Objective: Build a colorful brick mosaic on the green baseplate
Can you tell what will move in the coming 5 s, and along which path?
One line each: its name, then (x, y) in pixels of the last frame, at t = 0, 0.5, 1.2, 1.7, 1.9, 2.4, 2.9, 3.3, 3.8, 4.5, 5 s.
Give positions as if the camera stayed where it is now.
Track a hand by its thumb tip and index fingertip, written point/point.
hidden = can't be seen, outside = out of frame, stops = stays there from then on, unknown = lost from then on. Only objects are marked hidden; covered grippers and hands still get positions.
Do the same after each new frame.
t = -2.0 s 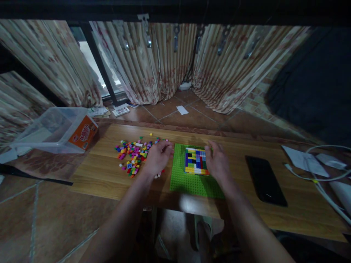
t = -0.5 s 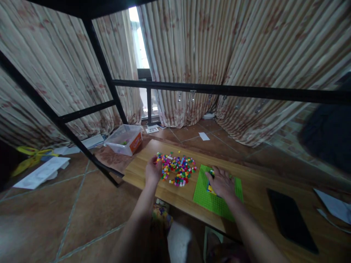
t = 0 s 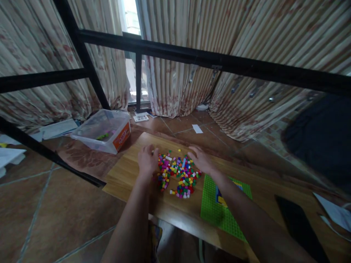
pile of loose colorful bricks: (178, 174) (178, 177) (176, 177) (174, 176) (173, 176) (168, 173) (170, 172) (174, 175) stops
small yellow brick: hidden hidden hidden hidden hidden hidden hidden hidden (176, 162) (212, 170) (227, 170)
left hand: (157, 149)/(155, 146) (171, 153)/(174, 153) (168, 151)/(170, 155) (161, 146)/(164, 149) (158, 144)/(162, 146) (157, 143)/(162, 146) (155, 142)/(160, 146) (160, 147)/(163, 148) (167, 151)/(168, 148) (215, 172)/(212, 172) (233, 175)/(227, 174)
right hand: (189, 153)/(188, 149) (172, 156)/(166, 154) (193, 162)/(188, 160) (197, 169)/(192, 162) (197, 179)/(198, 170) (170, 177)/(181, 164) (161, 180)/(167, 164) (174, 168)/(171, 164) (175, 164)/(172, 165) (213, 174)/(211, 164) (230, 171)/(225, 172)

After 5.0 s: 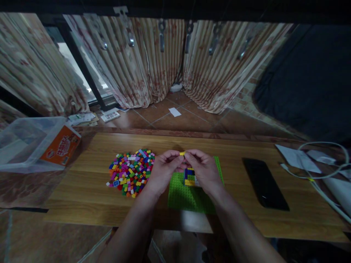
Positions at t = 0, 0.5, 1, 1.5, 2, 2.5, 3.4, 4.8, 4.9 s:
small yellow brick: hidden hidden hidden hidden hidden (143, 169) (145, 164) (164, 162) (172, 156)
left hand: (187, 158)/(183, 157) (185, 158)/(182, 165) (128, 156)/(129, 161) (127, 167)/(122, 176) (126, 166)/(125, 174) (136, 164)/(135, 175) (144, 164)/(145, 167) (132, 168)/(131, 177) unknown
right hand: (184, 154)/(183, 156) (185, 155)/(184, 161) (160, 174)/(160, 177) (151, 172)/(148, 169) (135, 177)/(135, 174) (145, 172)/(145, 171) (146, 164)/(147, 163) (165, 163)/(166, 162) (171, 159)/(173, 157)

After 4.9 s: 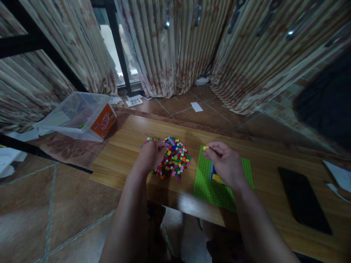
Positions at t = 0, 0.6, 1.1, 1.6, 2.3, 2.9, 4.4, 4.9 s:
small yellow brick: (206, 148) (225, 150) (219, 152) stops
right hand: (205, 149)/(205, 148) (228, 152)/(222, 150) (222, 153)/(218, 152) (219, 153)/(218, 154) (219, 155)/(217, 150) (217, 156)/(216, 153) (217, 158)/(213, 154) (215, 157)/(211, 154)

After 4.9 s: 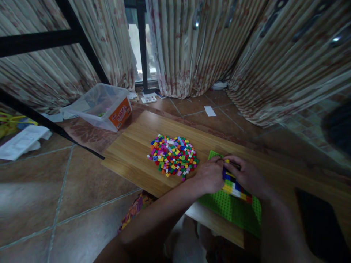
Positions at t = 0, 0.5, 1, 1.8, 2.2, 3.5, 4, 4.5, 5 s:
small yellow brick: hidden hidden hidden (219, 154) (226, 157) (235, 158) (229, 160) stops
left hand: (222, 177)/(225, 165) (194, 155)/(203, 155) (174, 155)/(180, 152) (225, 158)/(221, 156) (232, 155)/(226, 161) (220, 160)/(223, 158) (221, 168)/(227, 160) (223, 170)/(231, 161) (221, 169)/(228, 163)
right hand: (224, 163)/(220, 160) (228, 160)/(226, 155) (231, 157)/(229, 154) (227, 159)/(225, 153) (226, 160)/(223, 155) (236, 161)/(234, 158) (231, 162)/(229, 159) stops

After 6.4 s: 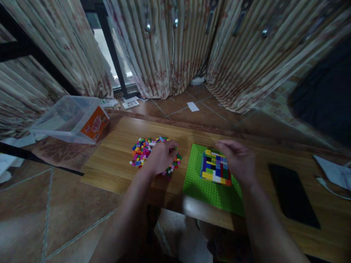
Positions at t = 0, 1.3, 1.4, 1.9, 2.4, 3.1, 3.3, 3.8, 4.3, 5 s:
left hand: (176, 152)/(181, 152) (208, 159)/(202, 147) (207, 157)/(201, 147) (198, 153)/(200, 148) (207, 159)/(209, 149) (206, 161)/(208, 148) (206, 162)/(209, 150) (165, 142)/(171, 140) (170, 152)/(177, 150) (170, 153)/(173, 153)
right hand: (219, 145)/(216, 144) (201, 160)/(196, 157) (203, 159)/(199, 158) (218, 150)/(216, 148) (215, 153)/(211, 151) (214, 152)/(210, 152) stops

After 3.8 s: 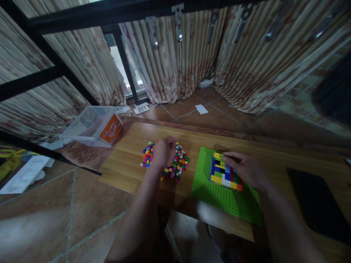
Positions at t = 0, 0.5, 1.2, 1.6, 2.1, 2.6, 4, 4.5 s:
left hand: (173, 145)/(179, 143) (178, 155)/(185, 153) (178, 156)/(181, 156) (178, 155)/(181, 158) (198, 152)/(200, 149) (223, 154)/(217, 155) (216, 162)/(219, 159) (216, 163)/(221, 159)
right hand: (223, 157)/(221, 156) (223, 157)/(221, 156) (223, 157)/(221, 157) (223, 158)/(221, 156) (232, 150)/(228, 147) (219, 159)/(216, 154) (222, 157)/(223, 153) (221, 157)/(219, 154)

